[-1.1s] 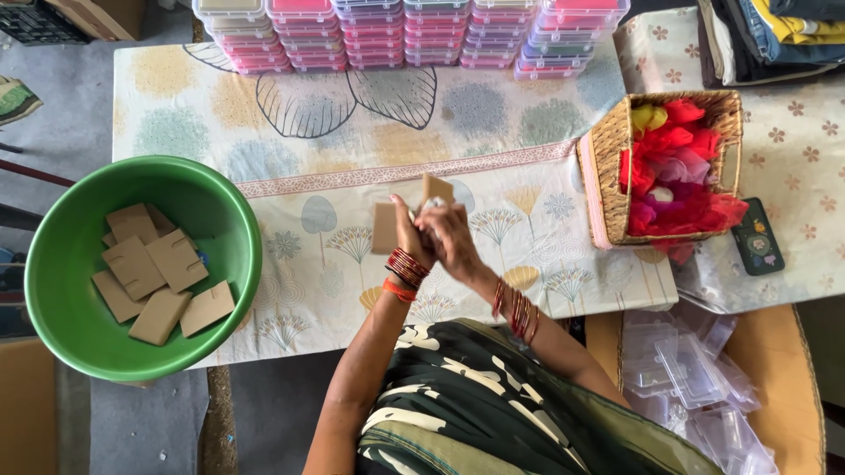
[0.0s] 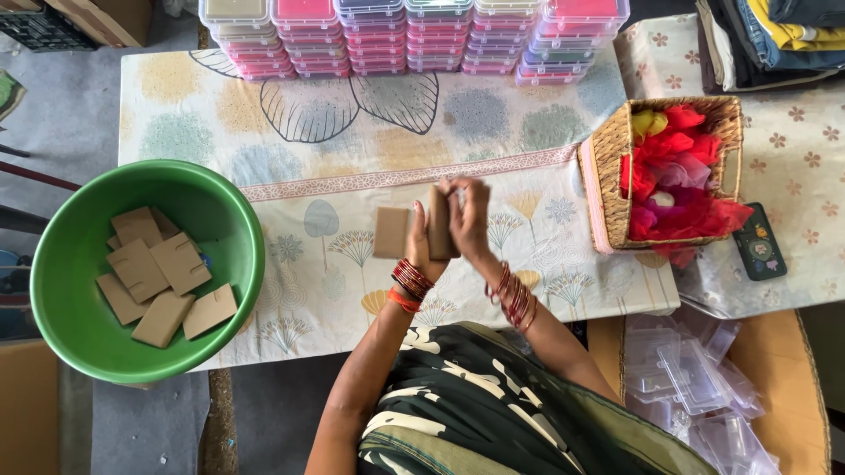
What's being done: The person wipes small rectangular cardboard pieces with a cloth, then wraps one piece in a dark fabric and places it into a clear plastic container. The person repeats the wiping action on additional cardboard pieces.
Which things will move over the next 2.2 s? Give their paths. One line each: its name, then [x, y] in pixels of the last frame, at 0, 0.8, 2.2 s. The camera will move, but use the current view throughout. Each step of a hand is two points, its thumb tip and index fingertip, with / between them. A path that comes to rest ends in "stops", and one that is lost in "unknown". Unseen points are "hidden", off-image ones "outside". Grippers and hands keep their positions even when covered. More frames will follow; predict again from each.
small white wiping cloth: [458, 199] [426, 233] [461, 203]
left hand: [412, 202]/[447, 196] [399, 206]/[435, 208] [440, 213]/[448, 207]
right hand: [445, 197]/[446, 195] [423, 236]/[422, 233] [459, 202]/[459, 200]

